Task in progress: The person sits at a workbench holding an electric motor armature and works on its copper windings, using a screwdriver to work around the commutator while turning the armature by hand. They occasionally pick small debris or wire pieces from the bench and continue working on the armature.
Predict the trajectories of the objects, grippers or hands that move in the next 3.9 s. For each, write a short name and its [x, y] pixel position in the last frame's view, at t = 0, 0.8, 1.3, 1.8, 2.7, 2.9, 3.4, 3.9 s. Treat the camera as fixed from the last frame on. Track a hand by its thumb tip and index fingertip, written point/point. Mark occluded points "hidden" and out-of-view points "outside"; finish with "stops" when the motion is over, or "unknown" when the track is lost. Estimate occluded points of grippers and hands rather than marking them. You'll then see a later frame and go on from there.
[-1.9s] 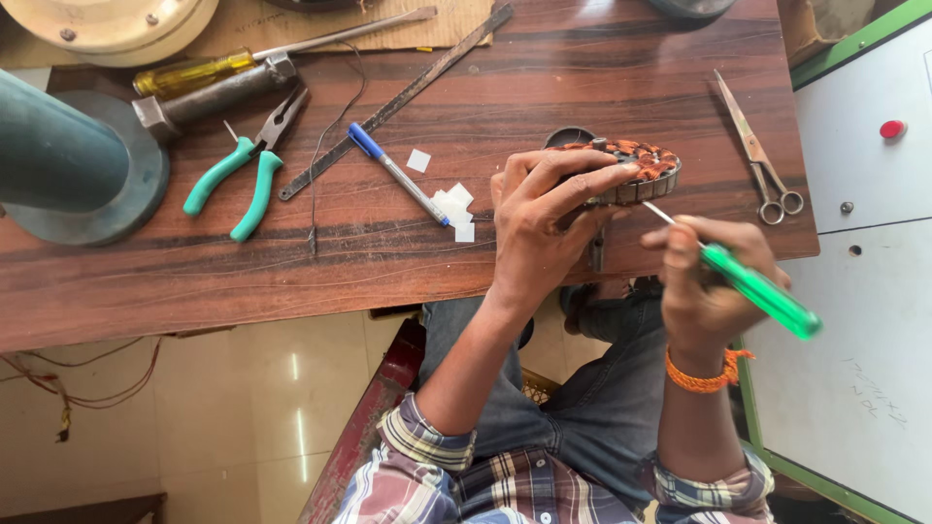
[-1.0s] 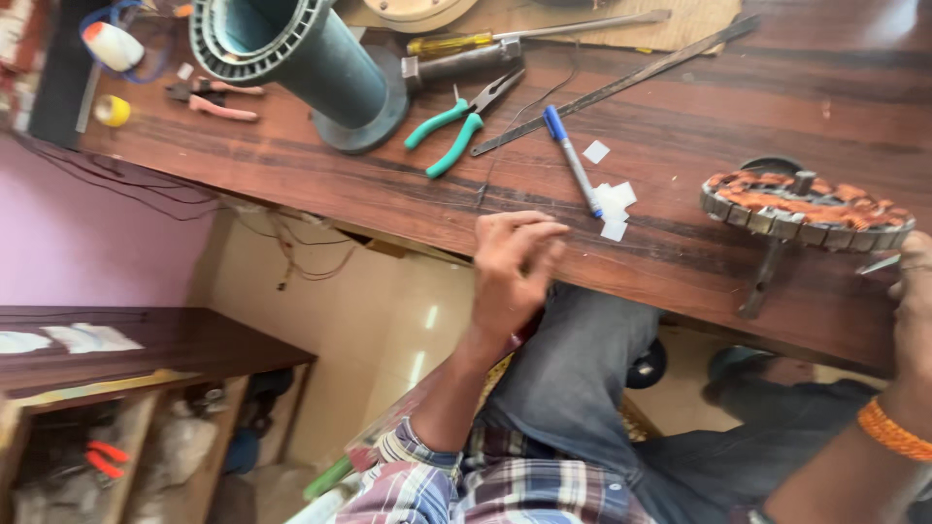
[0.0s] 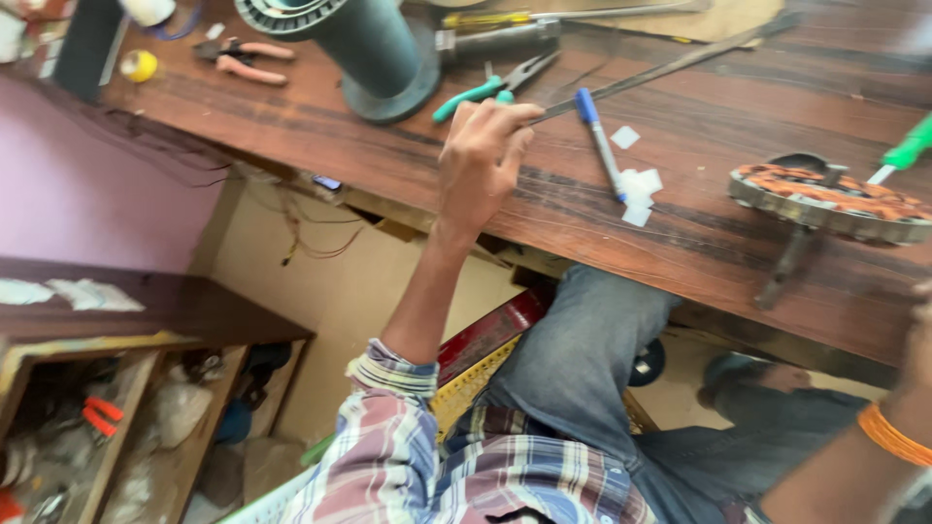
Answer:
grey marker pen: [606, 154] [828, 363] [918, 355] outside outside outside outside outside
blue marker cap: [587, 106] hidden hidden hidden [747, 211] [745, 208] [745, 206] [696, 206]
left hand: [529, 132]/[534, 108] [742, 369]/[727, 347] [740, 222]/[762, 227] [765, 242]/[774, 195] [815, 271]/[829, 228] [814, 269]/[827, 224] [814, 271]/[829, 223] [695, 227]/[742, 196]
right hand: [921, 268]/[906, 285] [757, 344]/[756, 275] unknown

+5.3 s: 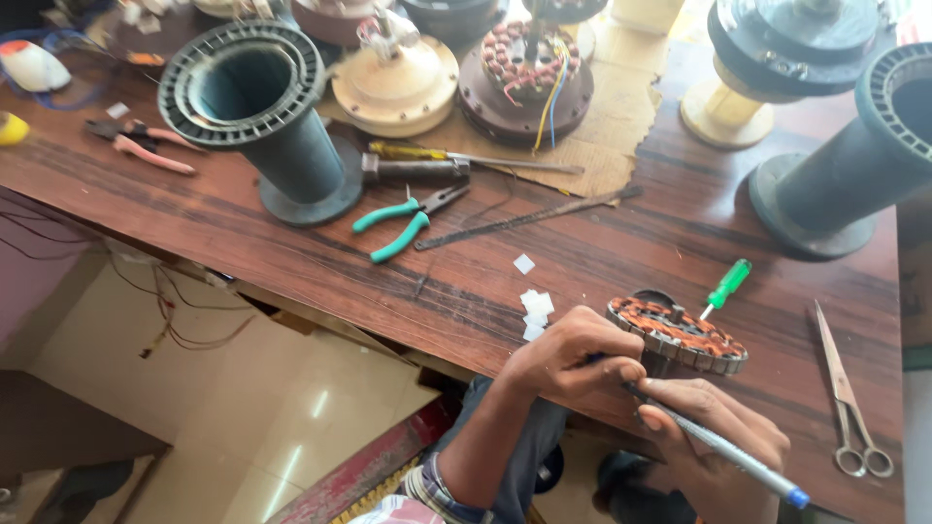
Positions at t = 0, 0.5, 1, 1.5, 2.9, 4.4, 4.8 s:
grey marker pen: [721, 447] [676, 421] [642, 391] [590, 254] [497, 237] stops
blue marker cap: [596, 358] [586, 346] [581, 346] hidden [450, 243] stops
left hand: [636, 372]/[620, 369] [633, 361]/[614, 357] [572, 371]/[609, 357] [543, 264]/[546, 266] unknown
right hand: [640, 403]/[651, 381] [653, 426]/[672, 396] [632, 395]/[635, 370] [792, 469]/[775, 467] outside outside outside

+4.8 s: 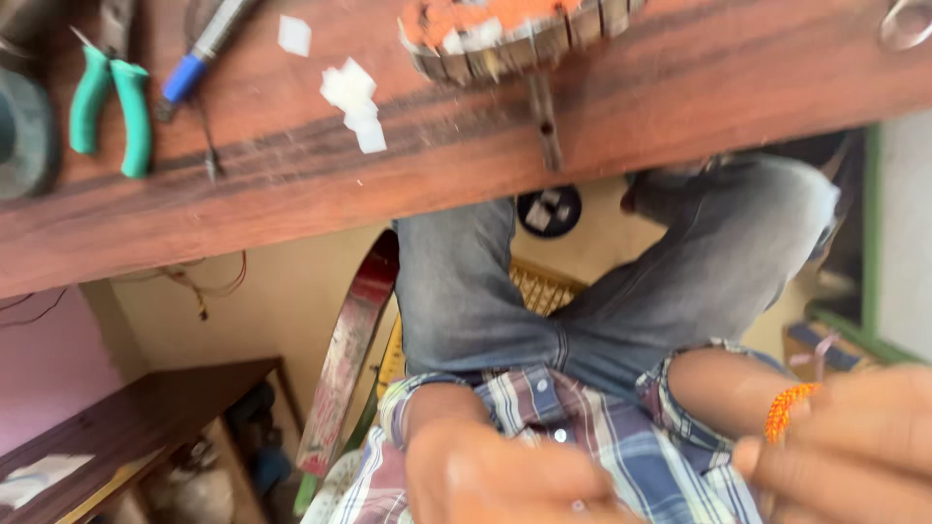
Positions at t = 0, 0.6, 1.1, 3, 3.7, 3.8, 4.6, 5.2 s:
copper-wound motor armature: [521, 32] [521, 32] outside outside outside outside outside outside
left hand: [632, 514]/[623, 513] [473, 108]/[468, 31] [491, 53]/outside outside [596, 15]/outside [594, 13]/outside [587, 53]/[573, 44] [567, 15]/[537, 34]
right hand: [762, 382]/[775, 388] [759, 5]/[720, 11] [699, 20]/[687, 24] outside outside [628, 7]/[649, 2] [678, 54]/[692, 37] outside

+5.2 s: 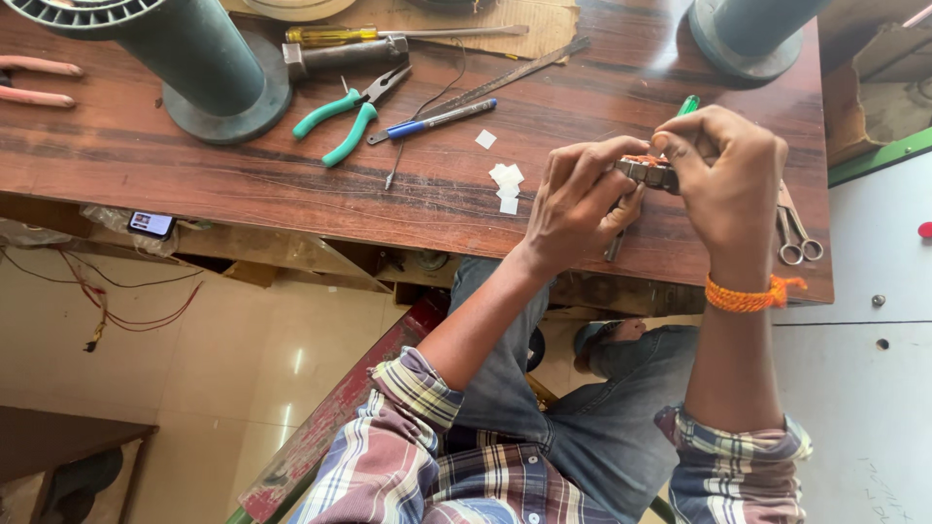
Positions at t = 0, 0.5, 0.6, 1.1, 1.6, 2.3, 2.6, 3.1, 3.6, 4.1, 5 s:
copper-wound motor armature: [647, 172] [665, 177] [665, 179] [666, 180] [660, 178] [652, 175] [666, 180] [666, 177] [660, 178] [661, 177] [645, 172]
left hand: [640, 191]/[624, 193] [657, 207]/[650, 173] [651, 201]/[650, 172] [647, 198]/[656, 170] [647, 203]/[626, 203] [641, 201]/[629, 195] [640, 201]/[641, 193] [645, 199]/[631, 181] [647, 199]/[649, 153] [648, 193]/[654, 147] [637, 198]/[630, 193]
right hand: [667, 135]/[666, 131] [700, 149]/[706, 146] [710, 174]/[718, 169] [655, 215]/[663, 216] [668, 234]/[678, 231] [675, 135]/[675, 131] [683, 122]/[687, 125] [700, 145]/[707, 143] [736, 162]/[746, 168] [656, 237]/[660, 236] [665, 150]/[671, 149]

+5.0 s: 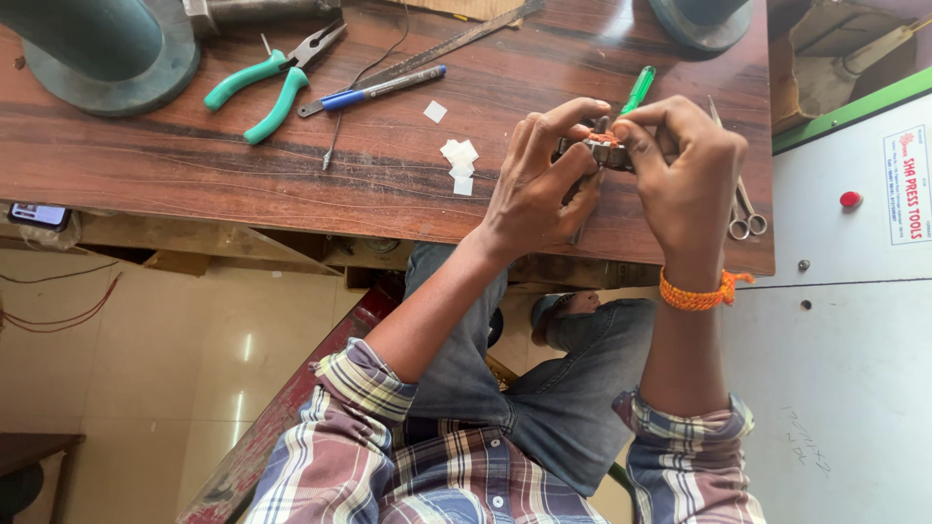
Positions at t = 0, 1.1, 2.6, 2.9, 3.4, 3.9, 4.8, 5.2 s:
copper-wound motor armature: [603, 148] [633, 156] [621, 158] [628, 159] [623, 158] [617, 158] [622, 158] [607, 155]
left hand: [595, 176]/[587, 171] [599, 171]/[620, 158] [602, 181]/[594, 177] [606, 180]/[589, 179] [603, 193]/[623, 179] [609, 189]/[599, 181] [616, 195]/[599, 188] [603, 182]/[588, 179]
right hand: [623, 125]/[629, 124] [622, 202]/[622, 196] [646, 114]/[652, 119] [666, 163]/[680, 163] [620, 203]/[620, 199] [617, 203]/[626, 196] [618, 213]/[628, 206] [628, 149]/[639, 147]

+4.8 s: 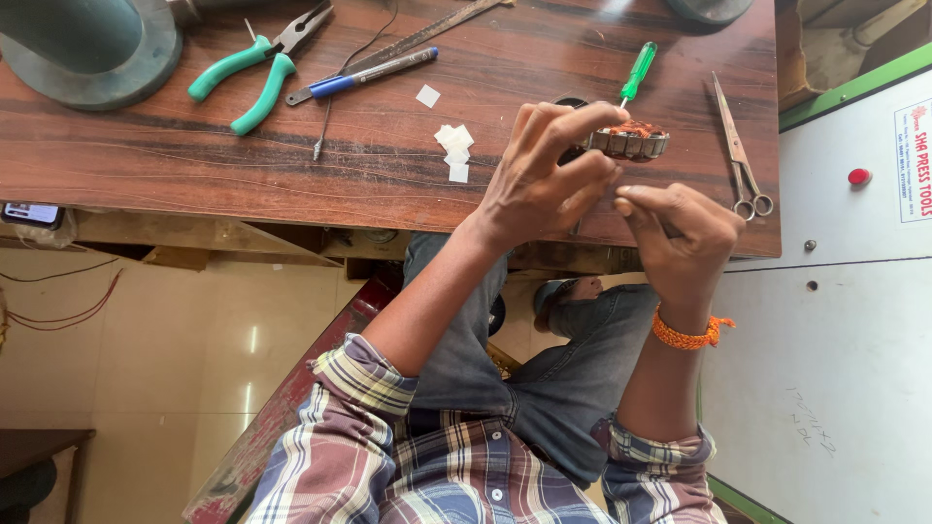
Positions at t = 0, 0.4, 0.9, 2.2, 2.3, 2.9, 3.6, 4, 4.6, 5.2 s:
left hand: [617, 179]/[599, 172] [603, 165]/[588, 163] [609, 169]/[602, 158] [604, 169]/[584, 171] [605, 169]/[587, 168] [609, 171]/[593, 166] [606, 169]/[587, 162] [619, 179]/[608, 174] [600, 168]/[584, 170] [604, 169]/[600, 161]
right hand: [619, 197]/[630, 190] [629, 130]/[641, 128] [661, 102]/[667, 106] [647, 154]/[659, 162] [646, 131]/[656, 138] [660, 104]/[672, 106] [629, 187]/[631, 183] [627, 193]/[636, 188] [623, 116]/[630, 117] [676, 116]/[689, 119]

